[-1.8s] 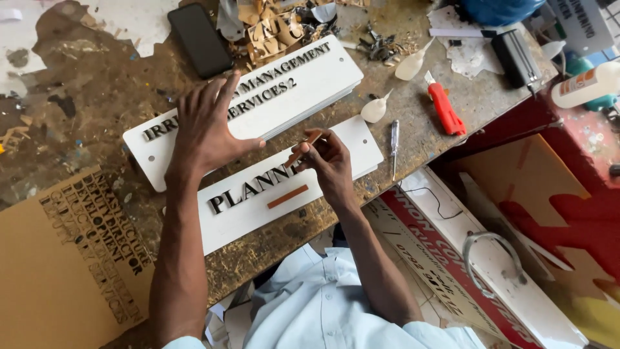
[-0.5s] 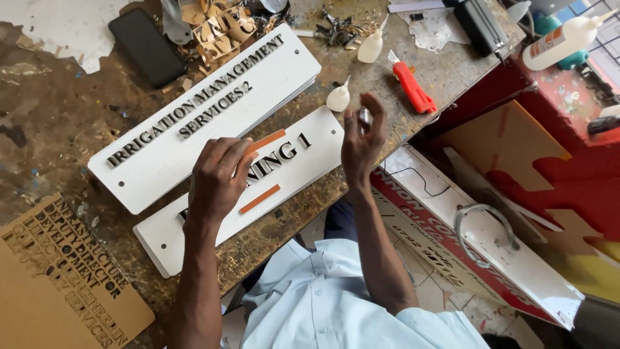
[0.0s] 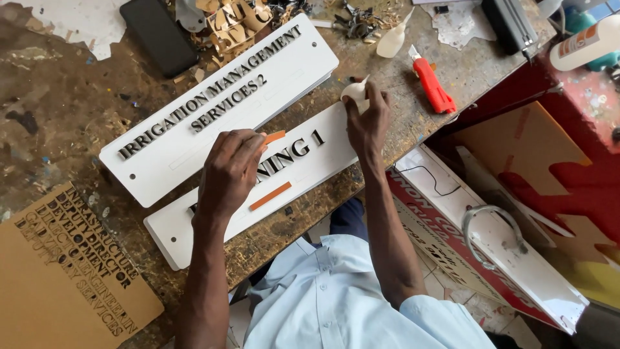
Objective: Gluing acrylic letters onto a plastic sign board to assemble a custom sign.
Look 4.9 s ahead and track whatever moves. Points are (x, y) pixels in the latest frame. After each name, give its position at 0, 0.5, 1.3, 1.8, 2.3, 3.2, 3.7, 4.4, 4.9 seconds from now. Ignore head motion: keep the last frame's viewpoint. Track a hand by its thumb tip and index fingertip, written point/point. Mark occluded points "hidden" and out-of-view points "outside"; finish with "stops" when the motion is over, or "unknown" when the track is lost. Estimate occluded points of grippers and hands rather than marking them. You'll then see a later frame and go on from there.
orange acrylic strip: (264, 141) (271, 142) (216, 116) (194, 107) (189, 109) (196, 119) (198, 115) stops
small white glue bottle with nozzle: (355, 92) (314, 133) (321, 138) (289, 136) (262, 141) (254, 141) (255, 140) (266, 134) (283, 122)
left hand: (265, 146)/(265, 137) (259, 151)/(258, 141) (212, 134)/(204, 135) (190, 131)/(185, 131) (183, 130)/(183, 116) (191, 131)/(191, 119) (193, 131)/(193, 118) stops
right hand: (344, 98)/(357, 80) (310, 134)/(313, 109) (309, 144)/(329, 132) (277, 142)/(292, 124) (248, 145)/(260, 128) (243, 146)/(253, 129) (242, 145)/(252, 129) (254, 138)/(266, 123) (273, 126)/(286, 113)

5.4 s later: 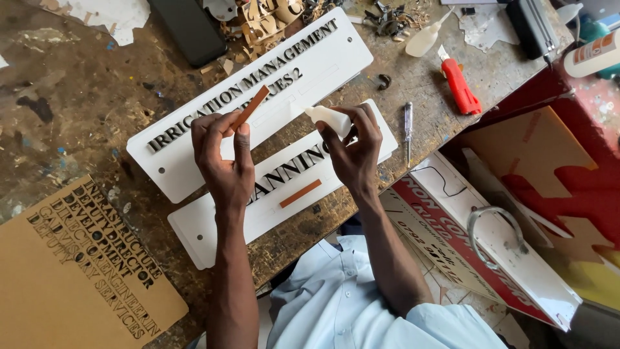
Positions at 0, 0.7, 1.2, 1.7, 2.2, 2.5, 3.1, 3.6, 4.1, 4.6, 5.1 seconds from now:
orange acrylic strip: (250, 108) (261, 111) (272, 117) (270, 118) (270, 114) (278, 109) (272, 110) stops
small white glue bottle with nozzle: (330, 120) (376, 112) (392, 99) (389, 94) stops
left hand: (242, 124)/(240, 110) (256, 126)/(254, 115) (264, 131)/(262, 119) (261, 131)/(260, 120) (259, 127)/(259, 118) (259, 121)/(260, 114) (251, 126)/(245, 109) (244, 129)/(245, 122) (248, 129)/(246, 121) stops
right hand: (317, 123)/(330, 110) (364, 119)/(379, 94) (383, 103)/(403, 90) (393, 108)/(419, 87) (328, 116)/(324, 104) (297, 108)/(286, 98) (294, 100)/(288, 100) (294, 99)/(289, 99) (293, 100)/(286, 99) stops

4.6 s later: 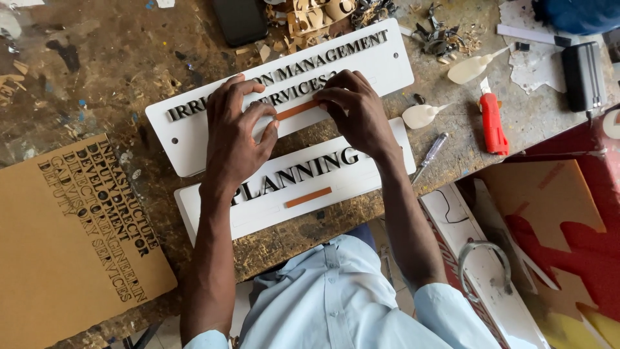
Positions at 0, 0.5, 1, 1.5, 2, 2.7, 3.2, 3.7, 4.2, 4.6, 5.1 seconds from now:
right hand: (321, 103)/(314, 99) (322, 103)/(314, 98) (331, 101)/(322, 96) (329, 101)/(321, 98) (328, 101)/(321, 95) (328, 101)/(321, 96) (329, 100)/(322, 95) (331, 98)/(324, 93) (338, 117)/(334, 108) (338, 125)/(334, 121) (334, 125)/(332, 122)

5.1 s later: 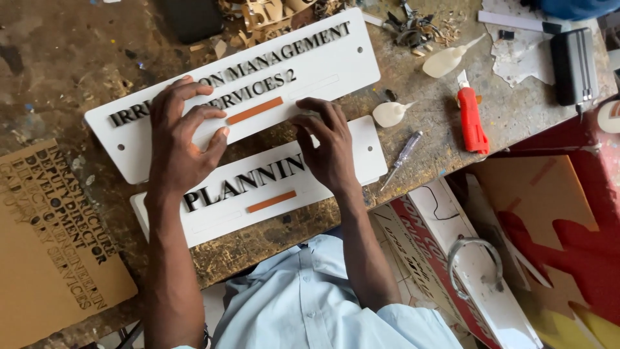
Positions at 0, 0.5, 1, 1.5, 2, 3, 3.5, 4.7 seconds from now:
right hand: (294, 125)/(291, 122) (293, 123)/(289, 121) (291, 124)/(288, 122) (290, 123)/(288, 121) (292, 119)/(283, 105) stops

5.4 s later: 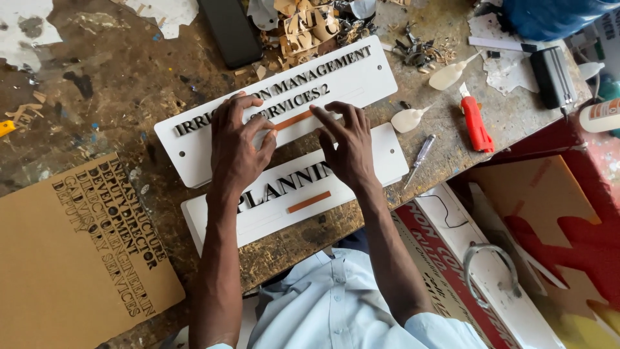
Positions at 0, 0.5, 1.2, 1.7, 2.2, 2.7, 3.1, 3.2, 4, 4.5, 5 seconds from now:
left hand: (270, 132)/(269, 131) (271, 132)/(269, 131) (271, 131)/(269, 127) (270, 130)/(273, 121) (270, 126)/(271, 125) (271, 124)/(271, 125) (271, 127)/(272, 127) (271, 128)/(272, 127) (274, 130)/(272, 123) (296, 173)/(295, 157) (333, 211)/(333, 187)
right hand: (320, 130)/(312, 110) (306, 141)/(293, 121) (302, 139)/(292, 122) (312, 139)/(303, 111) (315, 132)/(309, 113) (316, 130)/(309, 115) (316, 131)/(310, 116) (316, 132)/(310, 116) (343, 146)/(346, 123) (383, 163)/(381, 155) (409, 170)/(409, 165)

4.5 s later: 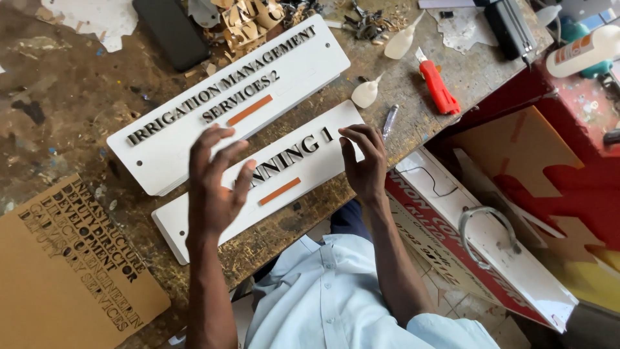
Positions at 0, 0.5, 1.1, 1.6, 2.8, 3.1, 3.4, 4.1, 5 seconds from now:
white PLANNING 1 sign board: (264, 180) (264, 180) (264, 180) (264, 180) (267, 172) (253, 176) (264, 154) (264, 180) (272, 162)
clear-handled tester screwdriver: (387, 128) (387, 128) (387, 128) (387, 128) (390, 127) (390, 127) (389, 130) (385, 135) (387, 141)
left hand: (251, 160)/(247, 144) (300, 194)/(296, 170) (299, 188)/(289, 158) (272, 176)/(264, 147) (275, 213)/(265, 155) (271, 218)/(253, 151) (265, 207)/(245, 139) (276, 220)/(263, 158) (284, 200)/(262, 128)
right hand: (342, 138)/(338, 130) (371, 141)/(368, 135) (324, 153)/(320, 140) (315, 122)/(301, 96) (381, 134)/(384, 124) (379, 135)/(384, 124) (381, 137)/(382, 127) (380, 144)/(380, 129) (321, 219)/(320, 191)

